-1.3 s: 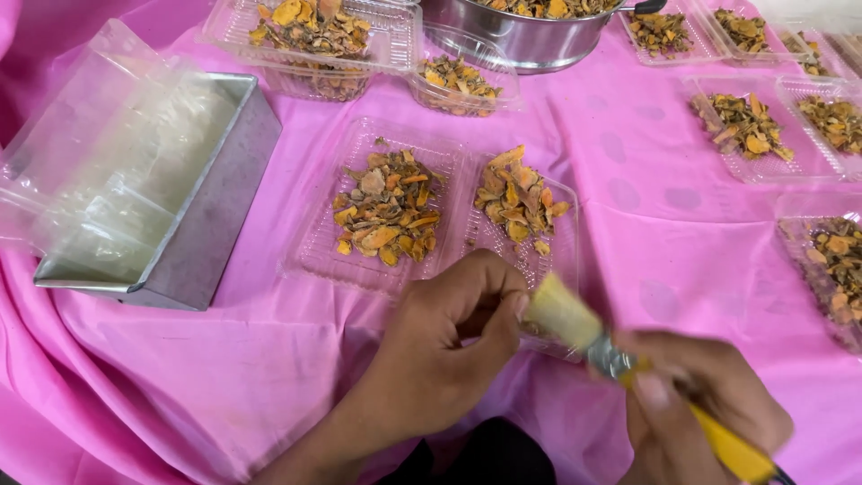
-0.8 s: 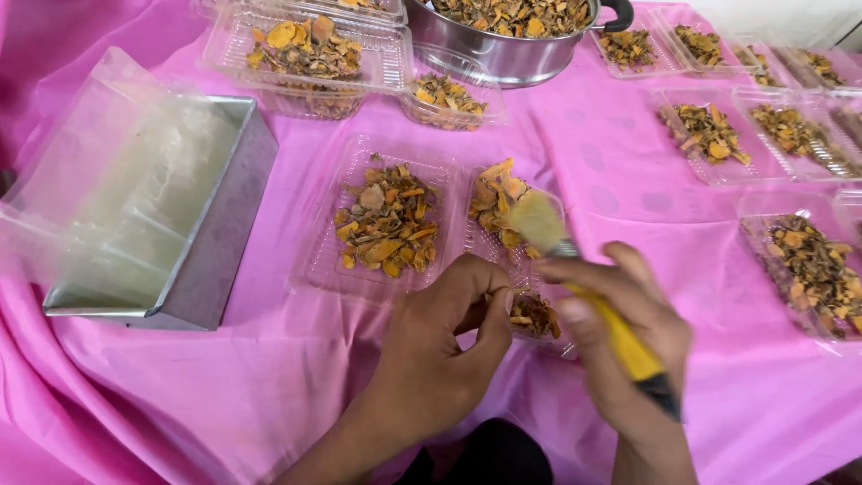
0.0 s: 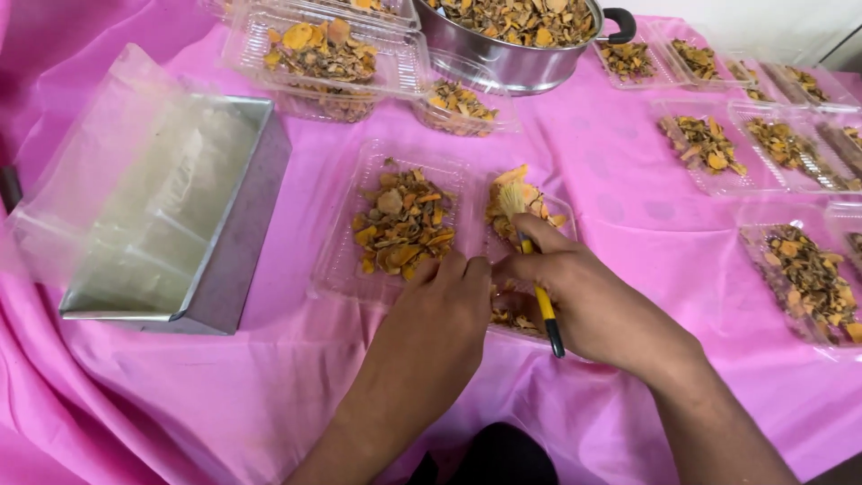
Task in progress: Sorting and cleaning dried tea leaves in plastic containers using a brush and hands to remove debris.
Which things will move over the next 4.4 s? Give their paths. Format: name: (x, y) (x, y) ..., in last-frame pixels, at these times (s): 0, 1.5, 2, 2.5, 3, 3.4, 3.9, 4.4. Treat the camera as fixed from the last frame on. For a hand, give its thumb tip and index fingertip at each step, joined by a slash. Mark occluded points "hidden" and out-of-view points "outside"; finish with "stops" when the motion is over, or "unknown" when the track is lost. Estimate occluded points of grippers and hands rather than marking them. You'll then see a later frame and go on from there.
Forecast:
yellow-handled paintbrush: (536, 276) (638, 328) (630, 328) (625, 333) (634, 397) (638, 404) (647, 402) (639, 339)
dried orange slice: hidden (560, 294) (563, 302) (565, 307) (545, 293) (545, 295) (541, 295) (574, 334)
left hand: (455, 305)/(482, 296) (552, 306)/(556, 302) (556, 308)/(558, 310) (559, 307)/(562, 316) (544, 312)/(534, 322) (545, 320)/(538, 320) (538, 311)/(533, 319) (565, 324)/(543, 348)
right hand: (501, 301)/(490, 295) (582, 302)/(585, 303) (585, 314)/(592, 312) (590, 322)/(591, 310) (619, 391)/(626, 422) (652, 440)/(623, 395) (652, 408)/(621, 412) (607, 353)/(609, 336)

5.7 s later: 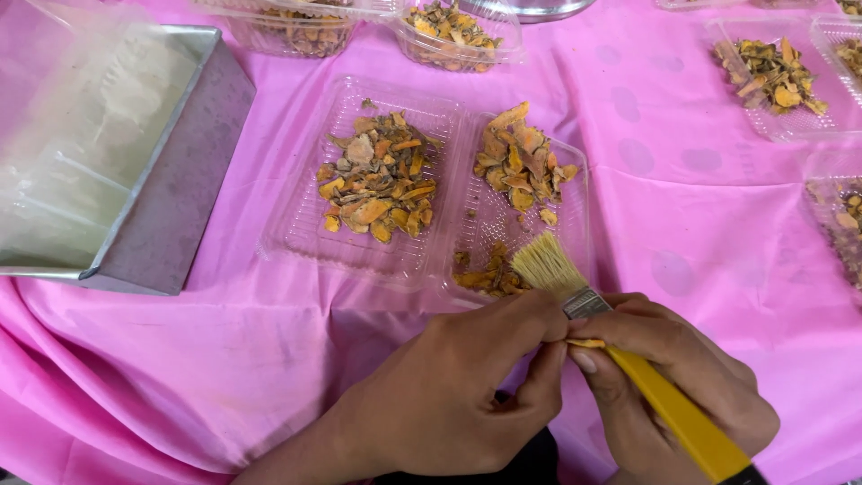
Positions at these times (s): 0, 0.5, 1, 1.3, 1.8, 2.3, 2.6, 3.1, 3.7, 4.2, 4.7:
yellow-handled paintbrush: (633, 366) (626, 427) (601, 412) (598, 340) (593, 179) (606, 271) (604, 272) (580, 260) (611, 314) (657, 346) (588, 401)
dried orange slice: (585, 342) (528, 317) (513, 287) (544, 303) hidden hidden hidden hidden hidden hidden hidden
dried orange slice: hidden hidden hidden hidden hidden hidden hidden hidden (530, 306) (518, 297) (519, 289)
left hand: (547, 364)/(538, 374) (517, 337)/(491, 349) (503, 312)/(475, 327) (511, 334)/(501, 350) (468, 296)/(471, 313) (492, 320)/(481, 324) (496, 318)/(483, 318) (492, 317)/(484, 319) (515, 322)/(511, 338) (512, 315)/(497, 333) (515, 304)/(501, 328)
right hand: (579, 346)/(589, 328) (653, 407)/(621, 403) (635, 387)/(609, 370) (562, 318)/(554, 298) (558, 169)/(545, 172) (554, 312)/(516, 288) (551, 312)/(523, 300) (548, 294)/(559, 315) (539, 321)/(543, 302) (650, 330)/(578, 333) (608, 396)/(580, 391)

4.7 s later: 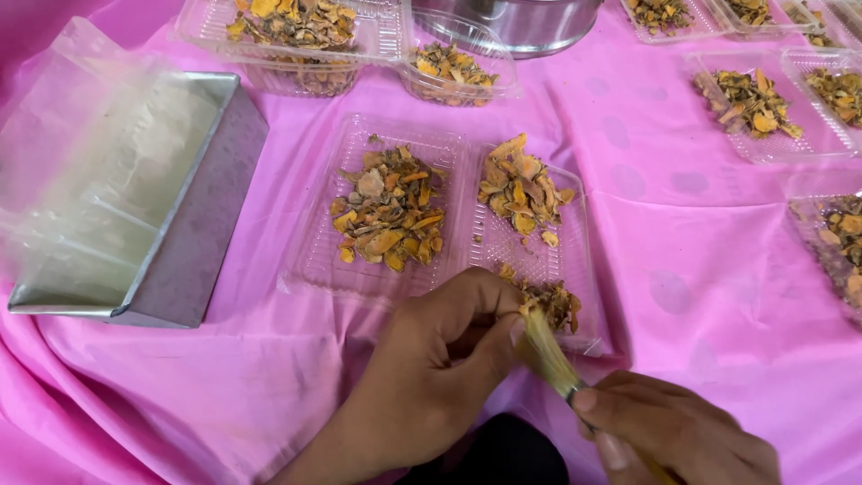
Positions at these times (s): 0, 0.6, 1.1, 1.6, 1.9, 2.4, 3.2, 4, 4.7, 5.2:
yellow-handled paintbrush: (595, 415) (616, 400) (632, 371) (627, 374) (625, 375) (672, 441) (585, 359) (559, 277) (595, 328) (627, 379)
dried orange slice: (528, 310) (515, 296) (556, 338) (565, 371) (560, 369) (534, 338) (527, 325) hidden hidden hidden
small dried orange slice: hidden hidden hidden hidden hidden hidden hidden hidden (515, 284) (499, 293)
left hand: (525, 324)/(513, 347) (513, 312)/(508, 330) (537, 335)/(533, 351) (560, 385)/(546, 404) (549, 383)/(552, 396) (521, 346)/(498, 369) (511, 334)/(495, 357) (452, 321)/(475, 329) (507, 309)/(515, 298) (492, 322)/(488, 324)
right hand: (615, 410)/(587, 405) (610, 406)/(580, 373) (580, 352)/(587, 339) (569, 372)/(585, 350) (563, 372)/(579, 349) (631, 376)/(624, 348) (548, 344)/(539, 313) (525, 295)/(504, 275) (526, 291)/(531, 266) (583, 366)/(673, 303)

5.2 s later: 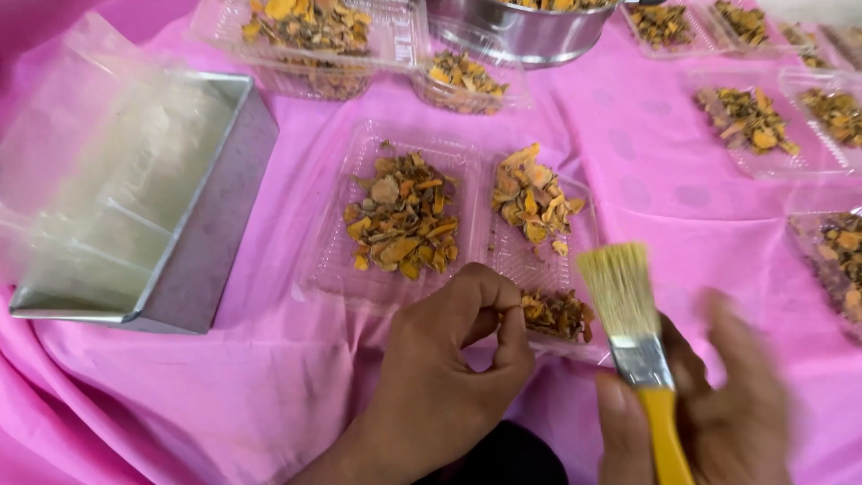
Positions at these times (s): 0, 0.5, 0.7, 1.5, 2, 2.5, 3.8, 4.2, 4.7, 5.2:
yellow-handled paintbrush: (652, 391) (578, 405) (621, 412) (726, 346) (727, 360) (753, 361) (729, 355) (721, 351) (742, 361) (732, 293)
small dried orange slice: (524, 302) (482, 211) (467, 178) hidden hidden hidden hidden hidden hidden hidden
left hand: (514, 331)/(513, 333) (519, 319)/(519, 322) (511, 309)/(508, 314) (476, 281)/(510, 248) (423, 177)/(434, 188) (493, 160)/(471, 180) (471, 293)/(483, 311) (464, 301)/(472, 316) (552, 299)/(558, 321) (629, 262)/(625, 288)
right hand: (606, 376)/(699, 316) (561, 392)/(565, 365) (597, 388)/(620, 355) (675, 295)/(654, 282) (685, 321)/(658, 307) (713, 326)/(688, 311) (682, 314)/(696, 294) (673, 313)/(687, 293) (699, 325)/(673, 296) (654, 270)/(649, 272)

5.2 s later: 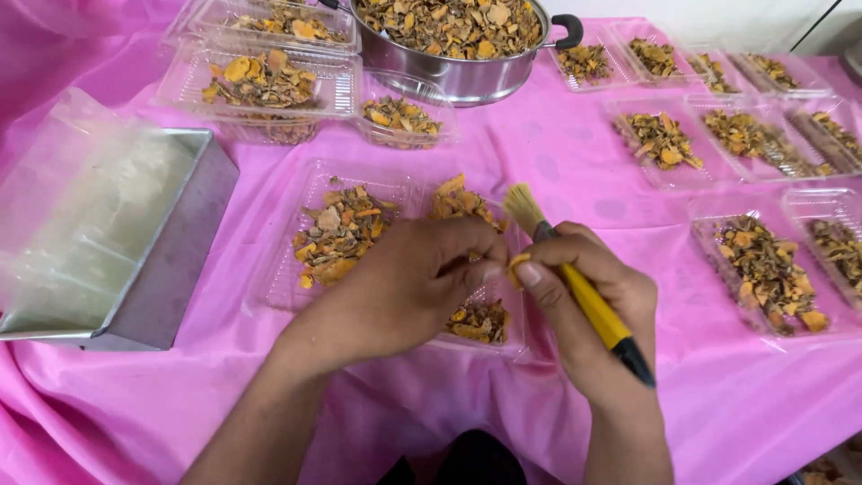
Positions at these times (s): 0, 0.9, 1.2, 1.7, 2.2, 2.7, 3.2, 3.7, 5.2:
yellow-handled paintbrush: (576, 283) (575, 320) (568, 329) (541, 354) (539, 322) (572, 329) (536, 338) (572, 364) (637, 315)
long dried orange slice: (517, 267) (451, 268) (446, 270) (443, 266) (479, 296) (508, 293) (472, 295) (461, 285) hidden
left hand: (496, 264)/(500, 286) (440, 289)/(428, 295) (434, 295)/(430, 289) (430, 295)/(427, 287) (454, 316)/(448, 311) (453, 303)/(451, 316) (464, 306)/(460, 321) (453, 321)/(445, 324) (435, 256)/(463, 248)
right hand: (521, 269)/(517, 271) (544, 307)/(588, 265) (543, 324)/(562, 298) (515, 335)/(520, 311) (494, 305)/(500, 276) (514, 306)/(538, 294) (488, 313)/(499, 317) (542, 334)/(542, 305) (598, 280)/(604, 257)

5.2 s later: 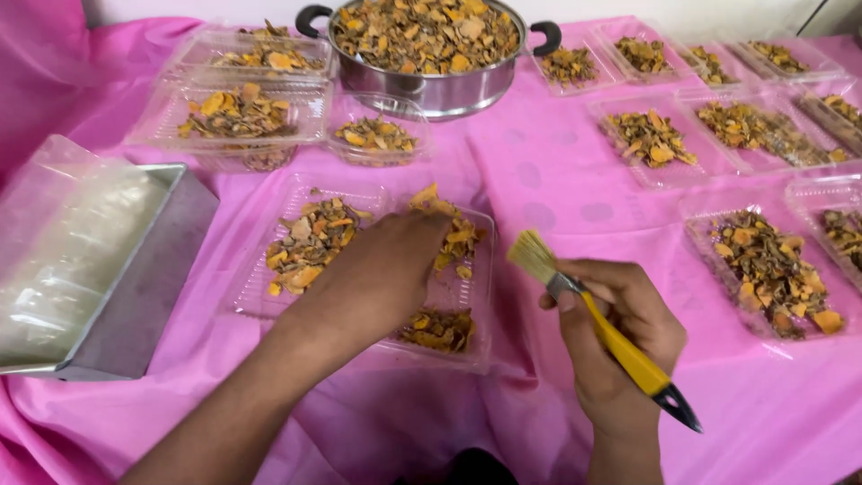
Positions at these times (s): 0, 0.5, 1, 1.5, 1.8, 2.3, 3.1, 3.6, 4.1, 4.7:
yellow-handled paintbrush: (601, 326) (523, 322) (497, 343) (520, 318) (527, 329) (534, 307) (458, 327) (455, 327) (449, 334) (433, 297)
open clear clamshell container of dried slices: (370, 269) (359, 270) (361, 267) (365, 285) (366, 275) (325, 285) (259, 292) (251, 295) stops
metal loaf tin with plastic bags: (100, 272) (100, 272) (100, 272) (100, 272) (100, 272) (100, 272) (100, 272) (54, 262) (37, 256) outside
left hand: (400, 272)/(430, 262) (376, 302)/(405, 281) (379, 323)/(402, 298) (402, 326)/(414, 307) (401, 324)/(411, 289) (376, 315)/(370, 291) (165, 337)/(132, 324) (94, 329)/outside (81, 312)/(23, 292) (179, 312)/(181, 305)
right hand: (559, 290)/(565, 266) (484, 316)/(487, 290) (458, 343)/(456, 314) (483, 317)/(479, 300) (487, 318)/(484, 299) (511, 293)/(501, 272) (419, 324)/(399, 310) (414, 337)/(401, 311) (395, 368)/(398, 321) (405, 330)/(387, 321)

